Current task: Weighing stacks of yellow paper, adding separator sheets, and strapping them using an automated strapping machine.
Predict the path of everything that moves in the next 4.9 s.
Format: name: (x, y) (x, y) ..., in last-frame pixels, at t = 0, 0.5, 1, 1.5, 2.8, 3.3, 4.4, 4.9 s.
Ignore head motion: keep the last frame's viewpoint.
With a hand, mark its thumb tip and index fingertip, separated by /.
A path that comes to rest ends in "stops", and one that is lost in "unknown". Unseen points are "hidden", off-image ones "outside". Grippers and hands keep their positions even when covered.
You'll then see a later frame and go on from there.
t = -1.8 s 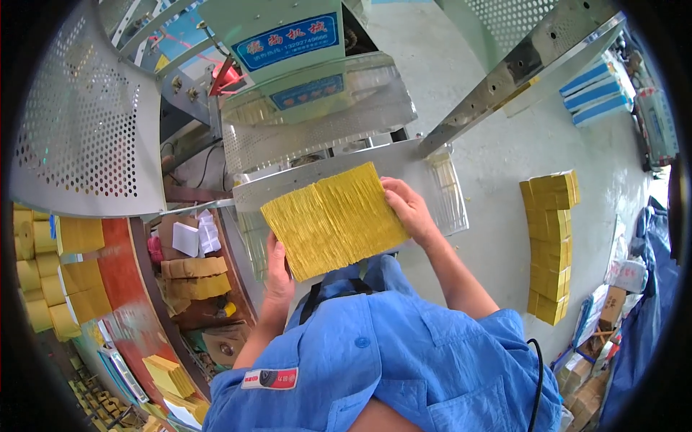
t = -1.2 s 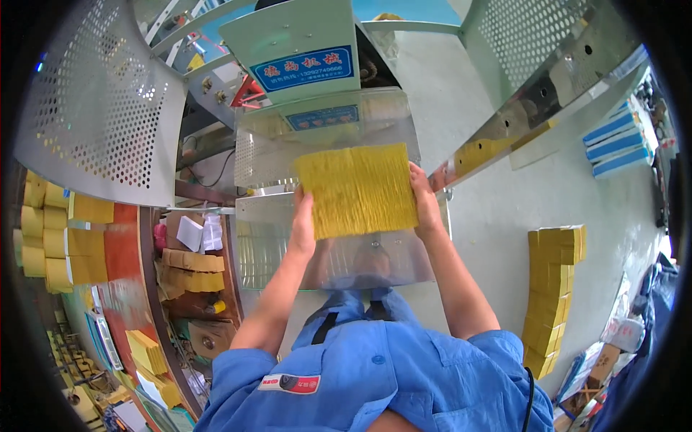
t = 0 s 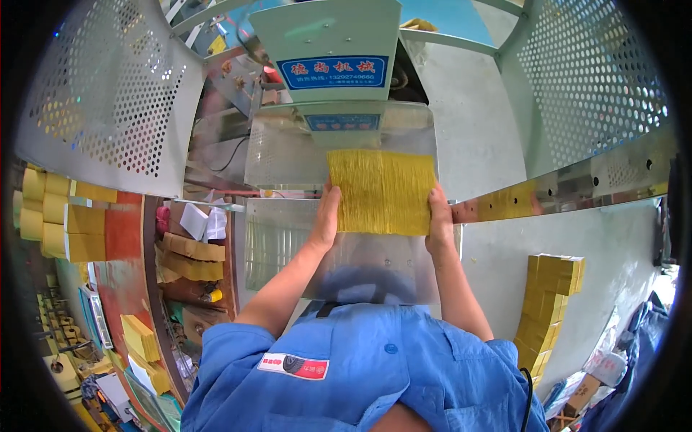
yellow paper stack with ridged edges: (382, 192) (381, 190) (388, 188) (367, 226) (362, 260) (360, 264) (525, 381) (559, 349)
left hand: (336, 187)/(338, 172) (337, 187)/(345, 177) (348, 182)/(357, 175) (322, 226)/(324, 221) (288, 250)/(310, 236) (304, 257)/(303, 240) (530, 382)/(546, 357) (570, 344)/(572, 326)
right hand: (433, 192)/(428, 176) (432, 187)/(425, 175) (436, 186)/(422, 182) (423, 217)/(410, 206) (426, 263)/(420, 245) (420, 268)/(422, 247) (517, 394)/(518, 383) (550, 366)/(549, 359)

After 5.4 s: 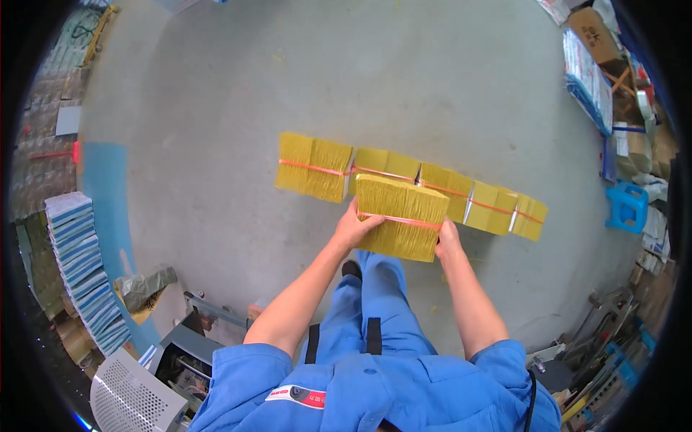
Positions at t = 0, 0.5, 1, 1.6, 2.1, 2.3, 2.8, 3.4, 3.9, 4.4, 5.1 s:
yellow paper stack with ridged edges: (399, 218) (389, 185) (386, 176) hidden hidden hidden hidden hidden hidden hidden hidden
left hand: (382, 218)/(367, 195) (372, 194)/(348, 179) (371, 212)/(365, 200) (263, 421)/(261, 414) outside outside outside outside outside outside outside
right hand: (439, 208)/(426, 207) (426, 181)/(416, 184) (427, 196)/(418, 195) (243, 420)/(244, 416) outside outside outside outside outside outside outside

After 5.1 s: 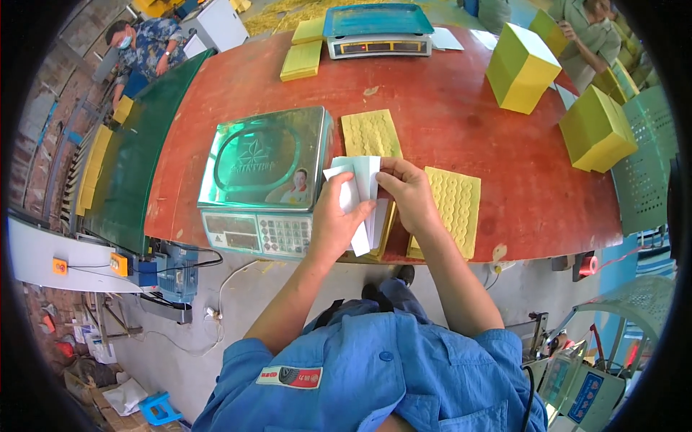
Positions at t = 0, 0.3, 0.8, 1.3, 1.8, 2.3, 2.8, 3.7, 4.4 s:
white separator sheet: (347, 205) (346, 205) (343, 195) (336, 216) (423, 222) (621, 135) (600, 116) (601, 117) (605, 119)
white separator sheet: (368, 186) (374, 197) (368, 206) (364, 193) (466, 216) (576, 198) (610, 171) (596, 171) (592, 174)
left hand: (372, 206)/(350, 178) (366, 203)/(353, 186) (355, 197)/(352, 199) (336, 212)/(328, 180) (429, 214)/(418, 224) (612, 109)/(607, 85) (589, 94)/(589, 87) (586, 91)/(585, 86) (588, 94)/(590, 89)
right hand: (379, 175)/(373, 165) (385, 175)/(382, 163) (363, 201)/(367, 185) (376, 197)/(381, 197) (489, 219)/(492, 215) (593, 206)/(591, 203) (615, 178)/(613, 176) (600, 181)/(599, 179) (597, 183)/(595, 182)

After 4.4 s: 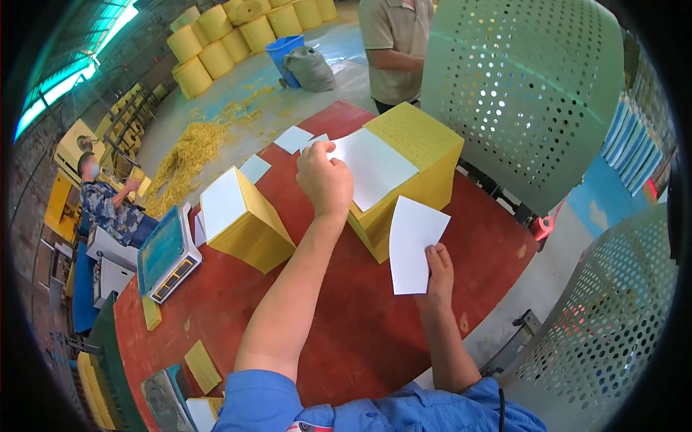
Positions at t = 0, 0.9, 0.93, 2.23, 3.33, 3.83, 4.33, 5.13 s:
yellow paper stack with smooth sides: (378, 205) (378, 205) (378, 205) (342, 379) (350, 374) (337, 382) (343, 379) outside
white separator sheet: (374, 168) (382, 190) (385, 195) (284, 344) hidden hidden hidden (315, 416)
white separator sheet: (414, 243) (398, 260) (400, 265) (434, 358) hidden hidden hidden hidden
left hand: (331, 160)/(331, 150) (369, 176)/(360, 158) (369, 183)/(362, 163) (300, 344)/(298, 320) (287, 343)/(305, 326) (291, 355)/(296, 329) (316, 384)/(302, 360) outside/(356, 420)
right hand: (430, 247)/(426, 247) (419, 251)/(417, 250) (421, 258)/(418, 256) (429, 354)/(418, 333) (422, 353)/(415, 341) (416, 359)/(414, 330) (411, 390)/(421, 347) outside

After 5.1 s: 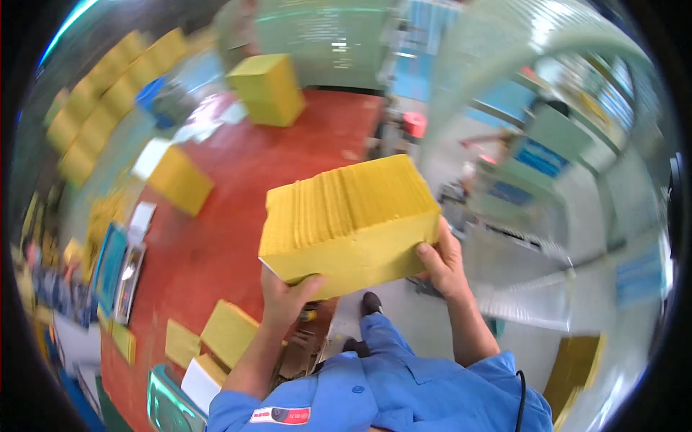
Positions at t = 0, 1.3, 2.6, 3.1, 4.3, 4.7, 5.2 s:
yellow paper stack with smooth sides: (350, 225) (538, 274) (543, 246) (547, 244) (543, 239) stops
left hand: (317, 278)/(303, 249) (508, 262)/(509, 263) (534, 233)/(524, 223) (535, 231)/(524, 222) (531, 228)/(521, 225) (533, 227)/(526, 227) (524, 231)/(520, 230)
right hand: (416, 247)/(419, 202) (565, 274)/(559, 262) (566, 251)/(557, 250) (571, 244)/(565, 234) (565, 242)/(560, 232) (562, 241)/(554, 236) (560, 243)/(552, 235)

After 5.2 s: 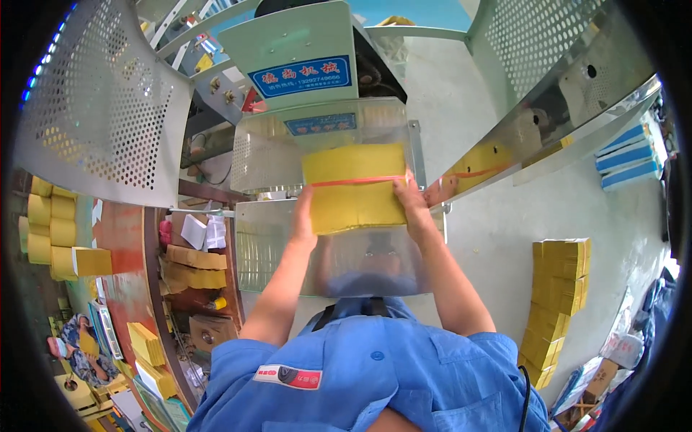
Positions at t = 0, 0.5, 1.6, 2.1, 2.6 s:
yellow paper stack with smooth sides: (356, 188) (351, 215) (358, 220) (355, 242) (504, 357)
white separator sheet: hidden (404, 211) hidden (409, 228) hidden
left hand: (307, 190)/(320, 183) (307, 218)/(309, 218) (303, 211)/(305, 210) (305, 224)/(318, 218) (504, 321)/(507, 322)
right hand: (394, 182)/(397, 166) (410, 210)/(398, 195) (411, 218)/(404, 210) (410, 246)/(411, 232) (517, 379)/(522, 364)

